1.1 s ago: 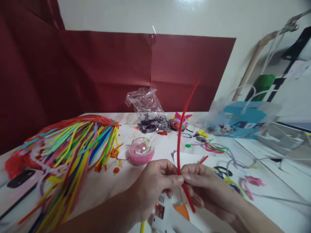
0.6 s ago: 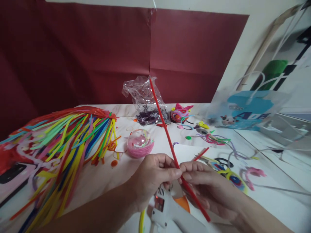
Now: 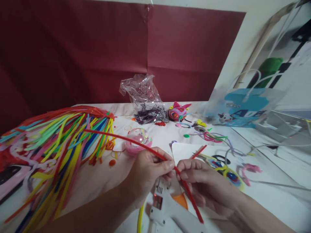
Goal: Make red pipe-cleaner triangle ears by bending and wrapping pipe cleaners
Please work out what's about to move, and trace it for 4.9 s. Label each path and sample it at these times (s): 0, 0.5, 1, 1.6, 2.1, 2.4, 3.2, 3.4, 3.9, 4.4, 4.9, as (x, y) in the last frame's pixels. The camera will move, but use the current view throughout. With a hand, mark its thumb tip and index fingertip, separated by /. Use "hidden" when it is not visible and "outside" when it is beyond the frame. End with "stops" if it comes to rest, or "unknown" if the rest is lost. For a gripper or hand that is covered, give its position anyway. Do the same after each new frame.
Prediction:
long red pipe cleaner: (150, 150) (142, 163) (147, 156) (160, 194) (139, 166) (143, 159) (153, 155) (154, 156) (158, 155) (162, 152) (177, 160)
left hand: (176, 163)/(173, 163) (177, 165)/(178, 164) (176, 164)/(177, 163) (182, 176)/(186, 166) (175, 165)/(176, 159) (179, 167)/(180, 161) (178, 167)/(177, 164) (179, 166)/(177, 164) (179, 166)/(177, 165) (172, 156)/(171, 162) (178, 168)/(174, 169)
right hand: (178, 176)/(177, 176) (180, 168)/(182, 173) (180, 171)/(182, 174) (181, 161)/(183, 168) (181, 159)/(183, 170) (181, 169)/(180, 171) (180, 173)/(178, 180) (182, 173)/(180, 180) (183, 175)/(184, 187) (181, 171)/(176, 179) (172, 178)/(177, 193)

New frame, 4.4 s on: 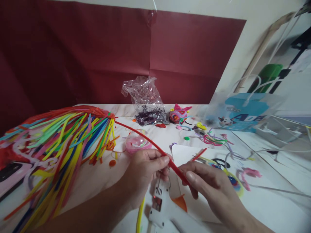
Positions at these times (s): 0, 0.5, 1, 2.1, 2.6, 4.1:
long red pipe cleaner: (163, 153) (178, 162) (182, 167) (185, 162) (192, 161) (196, 159)
left hand: (173, 157)/(172, 163) (179, 169)/(175, 170) (180, 178)/(176, 180) (173, 160)/(168, 152) (173, 164)/(169, 167) (176, 172)/(173, 175)
right hand: (181, 172)/(176, 180) (172, 179)/(177, 194) (180, 169)/(183, 178) (184, 164)/(188, 173) (192, 160)/(196, 165) (197, 156)/(200, 164)

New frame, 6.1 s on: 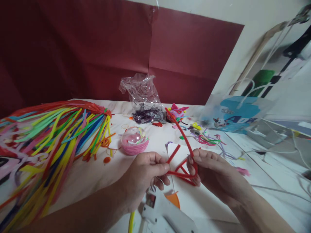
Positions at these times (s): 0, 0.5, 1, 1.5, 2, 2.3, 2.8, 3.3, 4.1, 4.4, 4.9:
long red pipe cleaner: (195, 172) (196, 171) (193, 179) (192, 178) (192, 181) (190, 183) (190, 171) (183, 167) (179, 193) (179, 195) (180, 200)
left hand: (170, 166)/(166, 169) (172, 173)/(171, 172) (179, 176)/(175, 176) (172, 171)/(173, 169) (173, 173)/(174, 174) (174, 175)/(176, 175) (172, 161)/(172, 168) (175, 161)/(176, 166) (192, 205)/(182, 220) (192, 202)/(182, 217) (190, 213)/(183, 223)
right hand: (191, 157)/(193, 165) (191, 157)/(191, 162) (186, 162)/(185, 165) (187, 162)/(188, 168) (184, 165)/(183, 171) (181, 168)/(181, 175) (189, 158)/(189, 161) (189, 165)/(186, 162) (182, 173)/(180, 177) (185, 172)/(190, 179) (185, 170)/(189, 179)

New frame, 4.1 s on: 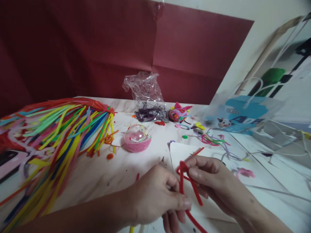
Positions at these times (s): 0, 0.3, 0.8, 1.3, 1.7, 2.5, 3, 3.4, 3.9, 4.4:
long red pipe cleaner: (182, 191) (182, 193) (183, 197) (179, 190) (181, 189) (183, 187) (183, 165) (194, 164) (200, 192) (190, 169)
left hand: (195, 203)/(184, 217) (195, 200)/(184, 214) (192, 210)/(186, 220) (185, 179)/(178, 187) (183, 175)/(178, 182) (181, 171)/(175, 178) (165, 151)/(166, 156) (184, 165)/(181, 170) (182, 177)/(182, 180) (177, 164)/(175, 166)
right hand: (186, 171)/(183, 175) (188, 170)/(193, 177) (188, 168)/(192, 177) (192, 161)/(199, 171) (193, 155)/(199, 167) (195, 158)/(201, 169) (188, 170)/(183, 160) (201, 152)/(196, 154) (194, 157)/(189, 153) (187, 165)/(185, 153)

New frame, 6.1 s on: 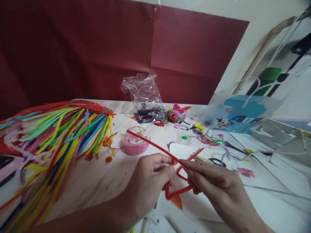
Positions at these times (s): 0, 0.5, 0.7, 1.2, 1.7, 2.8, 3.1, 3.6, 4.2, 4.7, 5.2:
long red pipe cleaner: (187, 170) (186, 171) (186, 172) (186, 173) (185, 175) (187, 173) (186, 173) (186, 174) (187, 174) (188, 171) (194, 162)
left hand: (175, 166)/(179, 168) (174, 166)/(175, 176) (174, 166)/(175, 176) (172, 164)/(173, 172) (175, 165)/(176, 170) (176, 165)/(174, 174) (176, 165)/(176, 174) (177, 165)/(177, 174) (167, 150)/(170, 156) (173, 155)/(177, 160) (173, 166)/(179, 167)
right hand: (190, 171)/(176, 161) (189, 172)/(174, 162) (189, 173)/(174, 163) (189, 175)/(173, 163) (185, 174)/(172, 164) (189, 172)/(175, 165) (189, 173)/(173, 165) (189, 173)/(172, 167) (184, 170)/(188, 179) (183, 168)/(189, 179) (193, 160)/(197, 167)

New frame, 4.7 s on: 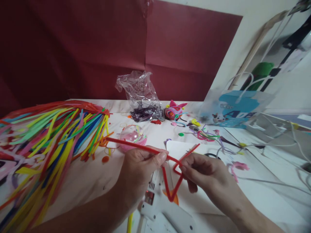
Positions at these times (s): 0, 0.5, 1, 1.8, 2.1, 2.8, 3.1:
long red pipe cleaner: (183, 168) (188, 158) (184, 159) (185, 164) (186, 165) (182, 160) (187, 169)
left hand: (168, 153)/(172, 157) (167, 163)/(173, 164) (165, 155)/(169, 158) (170, 161)/(170, 165) (169, 162)/(171, 167) (170, 161)/(171, 164) (174, 170)/(177, 174)
right hand: (178, 165)/(184, 175) (187, 157)/(191, 163) (184, 160)/(184, 164) (183, 162)/(184, 165) (184, 163)/(184, 165) (181, 166)/(181, 170) (182, 168)/(180, 171)

